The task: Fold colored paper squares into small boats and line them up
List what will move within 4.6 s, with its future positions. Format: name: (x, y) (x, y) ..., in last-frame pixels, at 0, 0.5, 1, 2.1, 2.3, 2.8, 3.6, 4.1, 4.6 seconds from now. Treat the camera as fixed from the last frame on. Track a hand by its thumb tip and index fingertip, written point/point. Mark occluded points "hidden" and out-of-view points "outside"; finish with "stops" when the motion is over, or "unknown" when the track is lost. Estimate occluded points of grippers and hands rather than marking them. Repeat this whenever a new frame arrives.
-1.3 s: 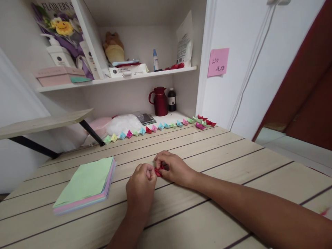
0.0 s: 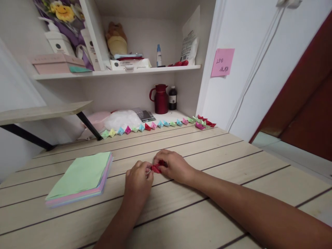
left hand: (149, 173)/(153, 170) (150, 171)/(153, 163) (151, 172)/(154, 171) (154, 174)/(155, 172) (153, 176)/(155, 174) (151, 170)/(153, 171) (155, 175)/(157, 175) (156, 173)/(157, 175) (155, 168)/(154, 174)
right hand: (160, 167)/(156, 168) (160, 168)/(158, 168) (163, 167)/(160, 168) (160, 167)/(159, 167) (162, 170)/(161, 168) (159, 168)/(159, 167) (161, 170)/(159, 171) (161, 170)/(159, 171) (159, 161)/(169, 170)

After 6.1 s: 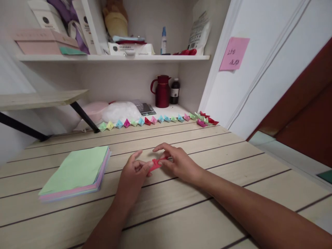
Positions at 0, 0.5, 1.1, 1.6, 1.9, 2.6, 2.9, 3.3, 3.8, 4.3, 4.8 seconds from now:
red paper boat: (155, 164) (156, 160) (156, 159) (154, 158) (154, 155) (151, 160) (150, 160) (150, 160) (148, 157) (149, 156) (154, 164)
left hand: (153, 162)/(144, 153) (155, 165)/(152, 169) (156, 163)/(151, 172) (154, 161)/(150, 170) (154, 161)/(151, 169) (153, 161)/(154, 166) (153, 161)/(154, 165) (152, 160)/(153, 164) (151, 160)/(152, 166) (149, 162)/(146, 166) (148, 167)/(152, 167)
right hand: (162, 163)/(154, 154) (159, 160)/(151, 155) (155, 159)/(158, 162) (158, 149)/(156, 160) (154, 158)/(161, 163) (155, 159)/(153, 171) (151, 165)/(154, 176) (150, 165)/(153, 175) (148, 168)/(153, 177) (154, 158)/(155, 163) (161, 160)/(157, 159)

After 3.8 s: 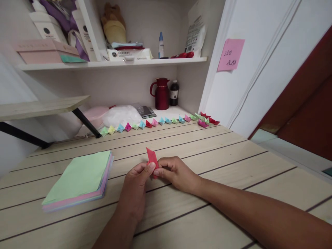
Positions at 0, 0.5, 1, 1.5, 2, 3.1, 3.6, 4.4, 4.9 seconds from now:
red paper boat: (153, 161) (153, 160) (158, 167) (159, 169) (160, 174) (161, 168) (163, 168) (164, 169) (162, 171)
left hand: (155, 163)/(156, 170) (153, 166)/(150, 170) (152, 171)/(156, 171) (160, 176)/(160, 167) (154, 177)/(156, 176) (153, 178)/(156, 177) (154, 176)/(158, 179) (153, 178)/(158, 182) (152, 176)/(156, 177)
right hand: (153, 173)/(158, 181) (158, 162)/(159, 167) (164, 163)/(161, 162) (167, 167)/(161, 165) (167, 178)/(163, 170) (171, 166)/(168, 169) (172, 165)/(168, 166) (169, 173)/(165, 164) (166, 169)/(163, 172)

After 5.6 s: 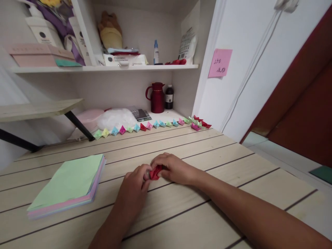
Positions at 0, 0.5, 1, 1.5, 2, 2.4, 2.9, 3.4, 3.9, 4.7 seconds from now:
left hand: (146, 181)/(152, 173) (145, 182)/(146, 167) (151, 181)/(153, 188) (137, 183)/(144, 178) (147, 184)/(150, 183) (150, 182)/(150, 185) (143, 181)/(150, 181) (148, 179)/(147, 177) (147, 184)/(150, 182) (148, 183)/(154, 185)
right hand: (160, 174)/(152, 171) (163, 159)/(164, 162) (161, 161)/(158, 160) (160, 177)/(156, 174) (160, 177)/(154, 178) (157, 182)/(157, 180) (158, 166)/(159, 170) (165, 168)/(147, 164) (162, 171)/(154, 171) (158, 179)/(155, 177)

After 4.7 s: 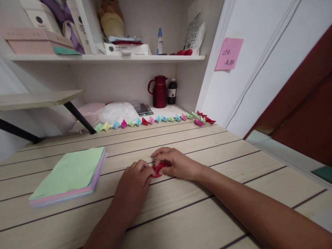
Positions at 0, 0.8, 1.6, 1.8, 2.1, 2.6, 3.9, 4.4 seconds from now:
left hand: (149, 176)/(155, 179) (149, 173)/(153, 175) (146, 175)/(150, 162) (145, 175)/(148, 161) (142, 174)/(145, 159) (141, 168)/(141, 156) (142, 169)/(143, 159) (145, 173)/(151, 173)
right hand: (160, 173)/(157, 171) (160, 168)/(156, 167) (170, 163)/(163, 159) (169, 164)/(164, 161) (168, 167)/(165, 163) (167, 166)/(163, 163) (166, 172)/(164, 167) (163, 181)/(162, 173)

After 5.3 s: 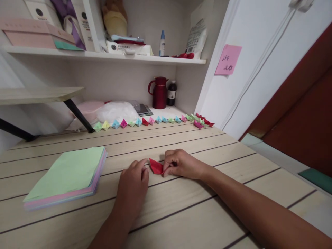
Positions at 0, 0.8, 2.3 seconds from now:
left hand: (145, 169)/(150, 163) (145, 171)/(149, 173) (154, 176)/(158, 180)
right hand: (163, 179)/(165, 175) (157, 183)/(161, 171) (163, 176)/(164, 170)

